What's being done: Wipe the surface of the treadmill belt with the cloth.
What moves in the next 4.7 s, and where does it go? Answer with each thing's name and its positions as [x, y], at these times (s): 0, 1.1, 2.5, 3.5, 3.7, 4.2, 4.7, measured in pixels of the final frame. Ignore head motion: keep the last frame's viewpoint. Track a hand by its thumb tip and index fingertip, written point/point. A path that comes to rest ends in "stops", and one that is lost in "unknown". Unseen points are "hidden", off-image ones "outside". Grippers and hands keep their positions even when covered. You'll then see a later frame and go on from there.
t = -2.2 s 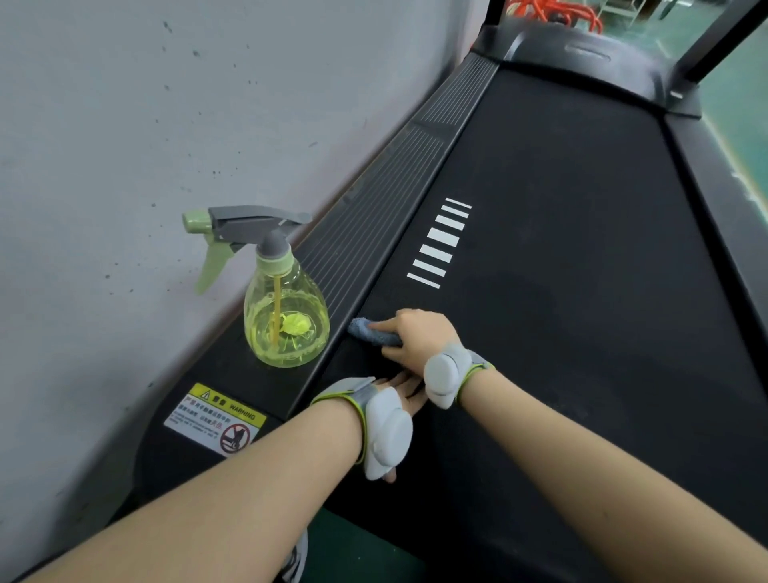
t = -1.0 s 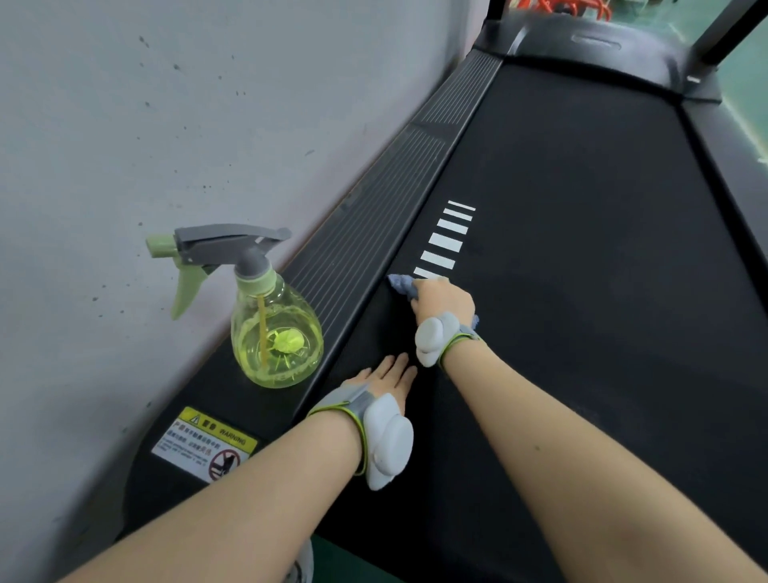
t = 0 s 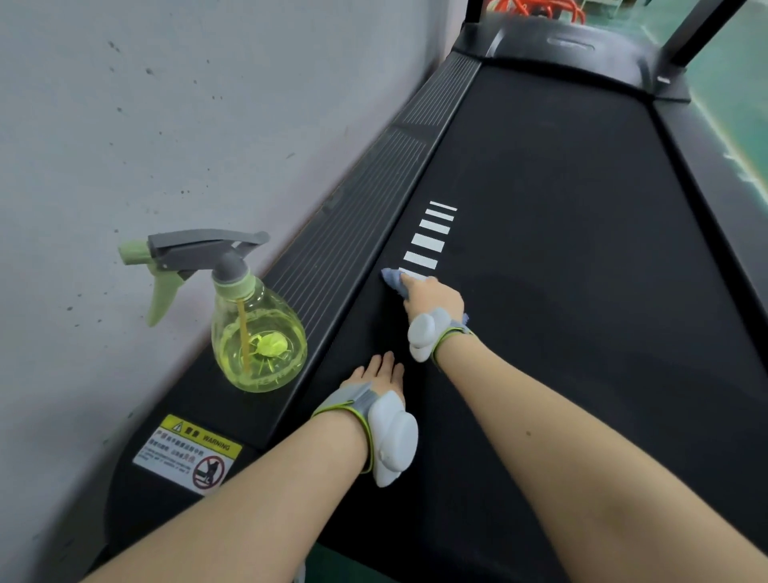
blue cloth: [396, 281] [511, 295] [465, 292] [567, 313] [595, 320] [510, 307] [511, 302]
left hand: [391, 397]/[399, 353] [401, 397]/[433, 345] [397, 397]/[435, 348] [401, 411]/[435, 349] [400, 407]/[435, 349] [398, 408]/[435, 348] [397, 395]/[435, 349]
right hand: [410, 294]/[399, 279] [517, 309]/[501, 291] [468, 296]/[461, 303] [577, 342]/[556, 309] [601, 332]/[608, 331] [518, 322]/[497, 298] [515, 318]/[505, 296]

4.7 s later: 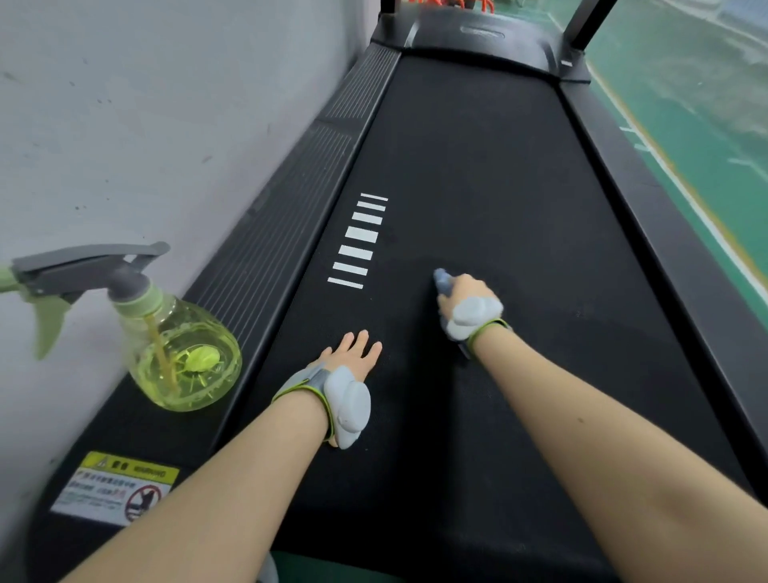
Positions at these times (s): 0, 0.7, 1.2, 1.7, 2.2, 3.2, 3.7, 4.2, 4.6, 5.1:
blue cloth: [444, 282] [512, 286] [537, 292] [558, 297] [671, 326] [343, 259] [499, 264] [659, 318] [561, 292] [359, 272]
left hand: [343, 389]/[377, 337] [345, 404]/[379, 338] [398, 409]/[412, 322] [417, 427]/[428, 328] [419, 427]/[430, 328] [331, 453]/[352, 337] [351, 453]/[373, 331] [422, 453]/[446, 343] [386, 451]/[416, 337] [352, 453]/[386, 346]
right hand: [449, 297]/[439, 277] [513, 304]/[508, 298] [548, 314]/[528, 278] [563, 317]/[548, 292] [663, 365]/[651, 324] [348, 284]/[325, 254] [501, 289]/[492, 255] [649, 355]/[673, 328] [568, 318]/[566, 298] [339, 281]/[347, 282]

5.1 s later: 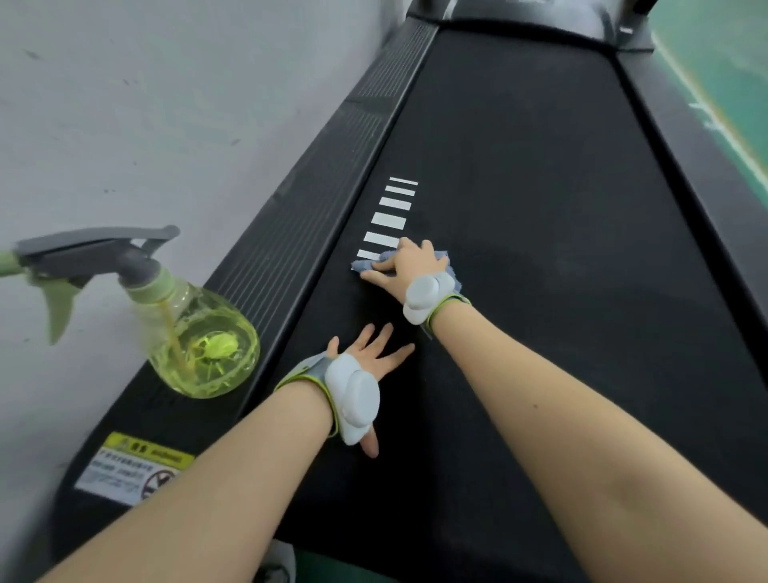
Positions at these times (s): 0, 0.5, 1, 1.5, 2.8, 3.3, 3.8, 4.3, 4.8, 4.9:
blue cloth: [384, 261] [532, 289] [677, 340] [452, 346] [689, 460] [659, 496] [535, 513] outside outside outside
left hand: [369, 451]/[409, 340] [392, 443]/[439, 335] [395, 444]/[434, 331] [393, 447]/[415, 326] [381, 495]/[409, 370] [373, 520]/[404, 392] [414, 515]/[442, 386] [525, 502]/[550, 385] [529, 460]/[538, 364] [529, 435]/[531, 349]
right hand: [362, 270]/[371, 271] [544, 283]/[547, 281] [683, 345]/[680, 344] [440, 353]/[442, 330] [674, 447]/[661, 421] [644, 480]/[629, 447] [526, 495]/[509, 451] outside outside [764, 422]/outside

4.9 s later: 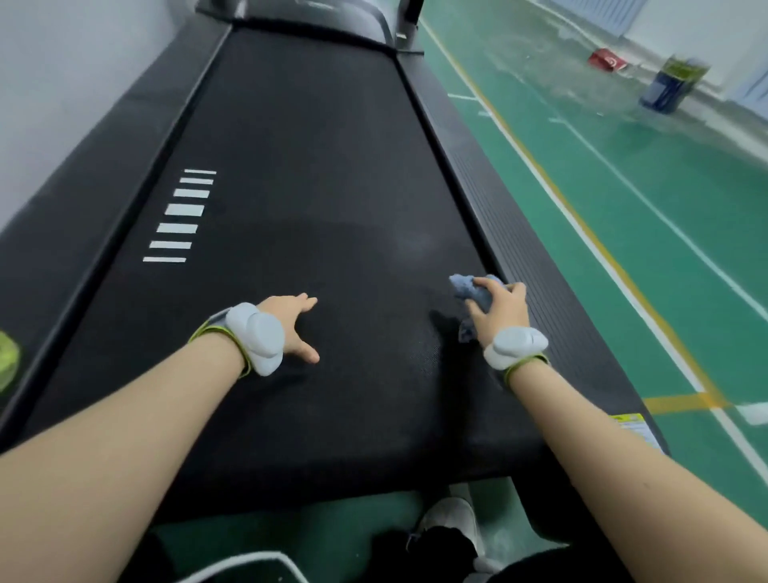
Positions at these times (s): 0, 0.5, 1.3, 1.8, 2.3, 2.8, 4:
blue cloth: [473, 292] [433, 239] stops
black treadmill belt: [302, 202] [302, 202] [306, 200] [308, 209] [306, 214] [306, 216] [304, 223]
left hand: [317, 357]/[317, 293] [321, 319]/[303, 276] [304, 322]/[288, 333] [301, 342]/[285, 348] [303, 390]/[283, 398] [299, 469]/[277, 446] [253, 518]/[256, 457]
right hand: [469, 301]/[476, 281] [417, 313]/[434, 278] [419, 325]/[432, 296] [421, 345]/[436, 315] [437, 400]/[443, 357] [449, 471]/[456, 435] [396, 513]/[400, 506]

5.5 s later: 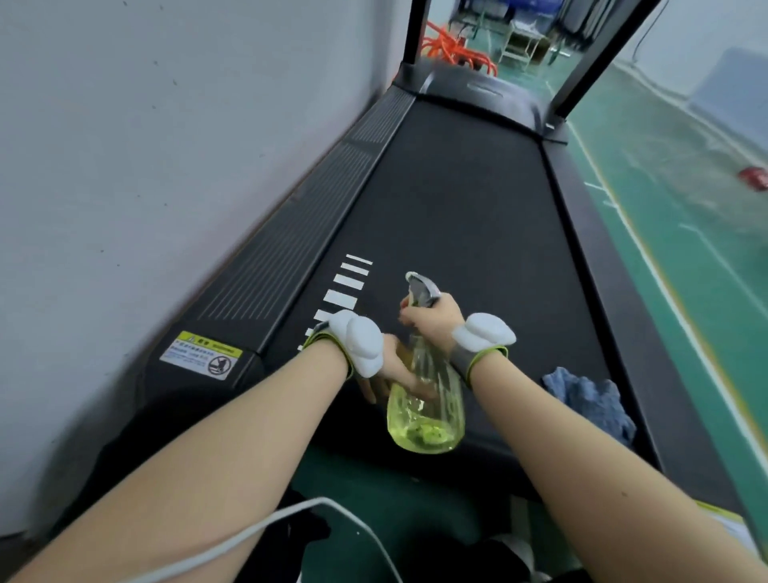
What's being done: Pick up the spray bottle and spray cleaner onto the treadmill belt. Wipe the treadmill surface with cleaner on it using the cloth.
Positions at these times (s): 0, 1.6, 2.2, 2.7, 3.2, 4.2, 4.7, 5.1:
blue cloth: [590, 403] [590, 403] [590, 403] [590, 403] [581, 394] [428, 291] [350, 303] [366, 261]
green spray bottle: [426, 387] [416, 337] [266, 258] [250, 251] stops
left hand: [433, 398]/[410, 384] [339, 370]/[337, 369] unknown
right hand: [408, 320]/[404, 315] [409, 288]/[419, 296] [217, 210]/[253, 240] [380, 322]/[381, 305] [572, 407]/[584, 394] [439, 303]/[441, 275] [347, 313]/[358, 302] [377, 266]/[380, 260]

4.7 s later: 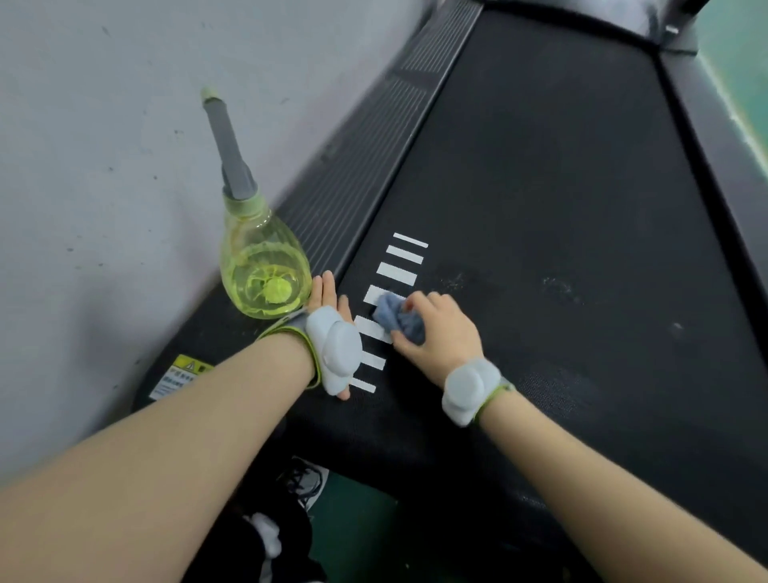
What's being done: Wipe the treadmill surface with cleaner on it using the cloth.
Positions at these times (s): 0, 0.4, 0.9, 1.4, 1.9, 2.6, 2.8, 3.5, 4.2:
blue cloth: [397, 316] [419, 247] [375, 255] [347, 309] [350, 285] [376, 293] [389, 288] [441, 281] [472, 291]
left hand: [343, 338]/[328, 281] [334, 327]/[329, 272] [327, 320]/[324, 266] [331, 311]/[322, 268] [341, 307]/[338, 267] [336, 299]/[333, 268] [355, 297]/[360, 270] [375, 311]/[374, 284] [410, 323]/[418, 287]
right hand: [393, 322]/[408, 304] [434, 249]/[437, 240] [389, 262]/[389, 245] [339, 311]/[342, 289] [350, 294]/[361, 279] [383, 306]/[386, 287] [404, 290]/[402, 277] [449, 288]/[454, 273] [472, 303]/[484, 289]

